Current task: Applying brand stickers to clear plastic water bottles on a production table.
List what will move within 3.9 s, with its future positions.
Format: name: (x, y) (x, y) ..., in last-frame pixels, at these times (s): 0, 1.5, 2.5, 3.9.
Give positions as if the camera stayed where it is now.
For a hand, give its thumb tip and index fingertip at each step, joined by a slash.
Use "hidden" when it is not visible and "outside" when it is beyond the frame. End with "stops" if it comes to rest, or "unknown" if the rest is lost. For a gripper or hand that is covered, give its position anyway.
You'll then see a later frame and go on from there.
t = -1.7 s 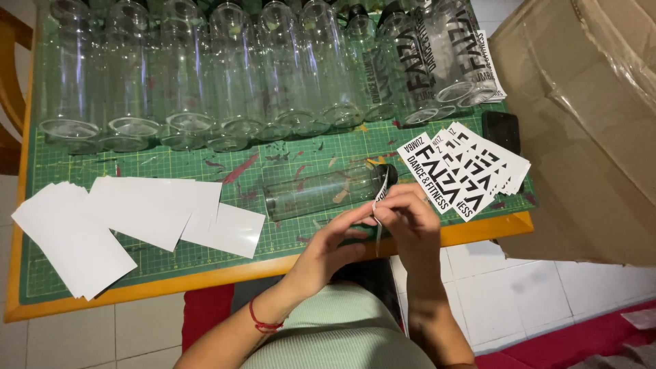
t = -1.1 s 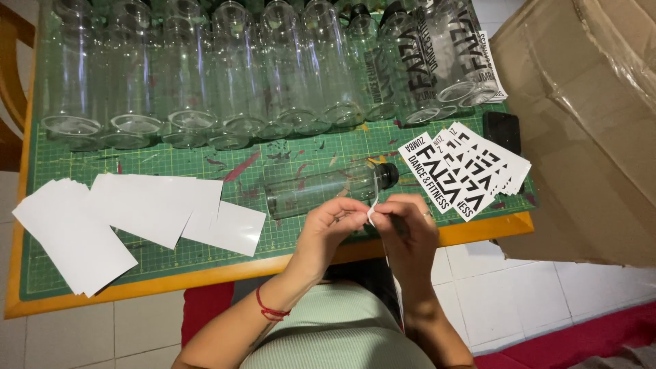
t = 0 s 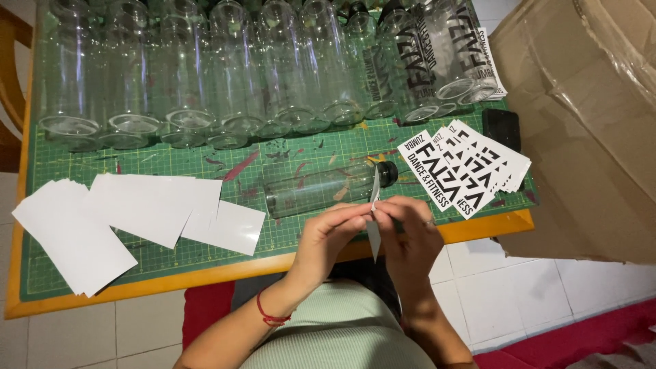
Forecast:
FAIZA logo sticker: (374, 211) (364, 212) (359, 213) (335, 217)
white sticker backing sheet: (374, 213) (362, 213) (353, 211) hidden
left hand: (371, 221)/(376, 205) (361, 212)/(365, 208) (354, 228)/(355, 229) (254, 234)/(284, 212)
right hand: (377, 207)/(377, 204) (371, 210)/(371, 208) (385, 219)/(384, 227) (420, 272)/(396, 262)

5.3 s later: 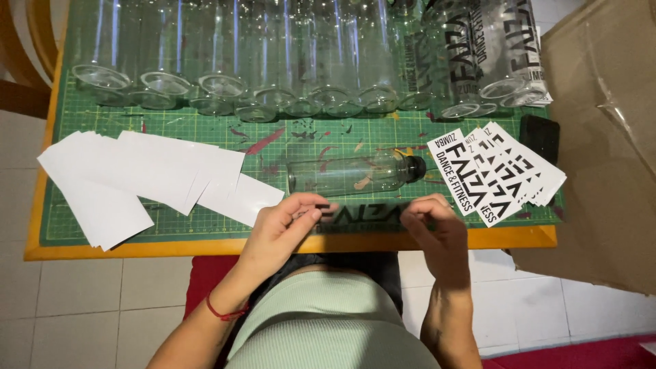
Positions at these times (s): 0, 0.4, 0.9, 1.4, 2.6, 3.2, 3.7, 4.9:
FAIZA logo sticker: (361, 215) (356, 202) (350, 186) (349, 184) (350, 178) stops
left hand: (319, 213)/(330, 199) (307, 200)/(311, 185) (298, 169)/(297, 174) (301, 170)/(297, 171) stops
right hand: (402, 214)/(402, 217) (404, 199)/(407, 204) (396, 180)/(402, 188) (393, 178)/(399, 184) stops

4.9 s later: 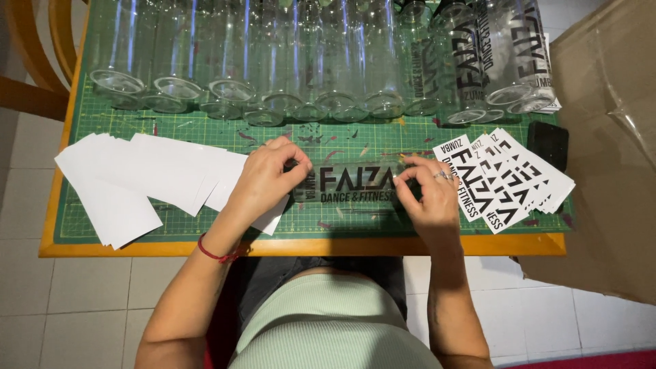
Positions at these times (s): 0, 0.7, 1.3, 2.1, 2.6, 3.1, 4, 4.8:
left hand: (308, 169)/(305, 171) (308, 168)/(304, 171) (305, 165)/(305, 164) (309, 209)/(304, 162) (307, 209)/(304, 162) (307, 208)/(304, 160) (307, 209)/(302, 161) (303, 206)/(322, 170)
right hand: (396, 180)/(403, 184) (396, 177)/(402, 185) (395, 182)/(410, 175) (358, 208)/(367, 183) (359, 207)/(366, 173) (305, 222)/(310, 187) (317, 214)/(334, 172) (384, 187)/(407, 151)

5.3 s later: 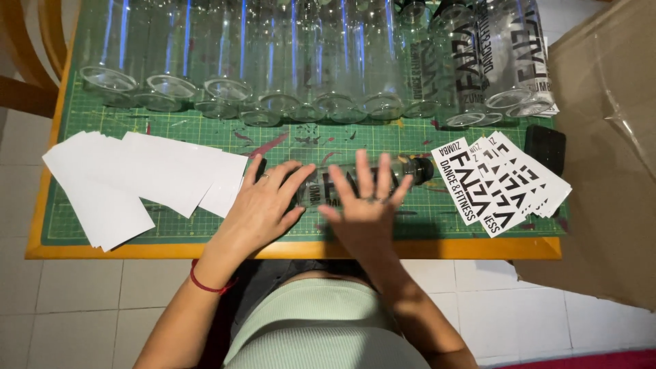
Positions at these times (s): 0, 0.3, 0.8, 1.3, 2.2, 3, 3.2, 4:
right hand: (315, 207)/(334, 168) (379, 193)/(406, 154) (318, 224)/(340, 172) (317, 227)/(339, 179) (385, 215)/(404, 182) (321, 225)/(330, 188) (373, 216)/(382, 185) (333, 232)/(338, 195)

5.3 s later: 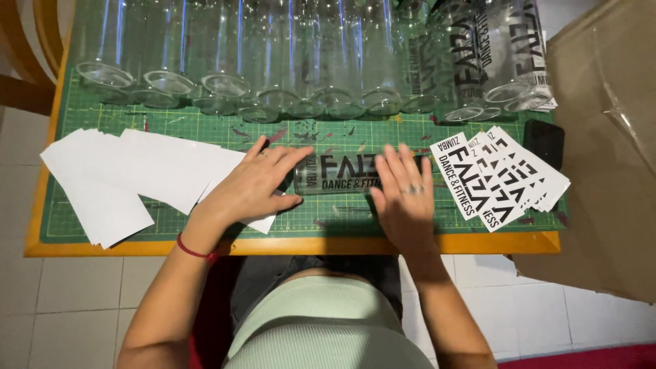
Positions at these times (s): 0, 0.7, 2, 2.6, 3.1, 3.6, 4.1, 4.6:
clear plastic bottle with black cap: (362, 170) (361, 167) (461, 78) (449, 33) stops
FAIZA logo sticker: (355, 169) (355, 168) (455, 85) (446, 40) (442, 37) stops
clear plastic bottle with black cap: (378, 51) (378, 51) (378, 51) (378, 51) (378, 51) (378, 51) (401, 34) (377, 143)
left hand: (302, 202)/(310, 150) (341, 190)/(344, 150) (408, 215)/(414, 161) (348, 213)/(353, 183) (348, 214)/(351, 186) (348, 214)/(350, 185) (348, 212)/(351, 184) (345, 214)/(330, 154)
right hand: (369, 189)/(377, 158) (350, 191)/(368, 146) (436, 158)/(488, 125) (429, 77)/(474, 39) (420, 70)/(471, 39) (358, 97)/(397, 57) (376, 109)/(420, 72) (347, 249)/(355, 216)

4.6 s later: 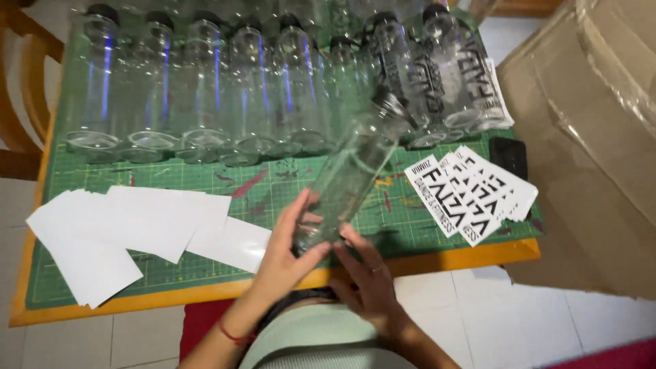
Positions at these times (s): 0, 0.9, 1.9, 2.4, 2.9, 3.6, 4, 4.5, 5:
clear plastic bottle with black cap: (351, 174) (333, 218) stops
FAIZA logo sticker: (438, 195) (444, 196) (368, 211) (365, 215) (364, 213) (365, 212) (365, 213) (367, 221) (365, 220)
left hand: (327, 246)/(306, 191) (291, 253)/(299, 191) (343, 209)/(343, 192) (348, 239)/(355, 211) (356, 246)/(359, 211) (358, 251)/(360, 212) stops
right hand: (333, 279)/(337, 246) (459, 211)/(468, 195) (357, 230)/(357, 223) (352, 224)/(358, 216) (358, 218)/(362, 213) (359, 218)/(362, 215) (360, 217)/(362, 213) stops

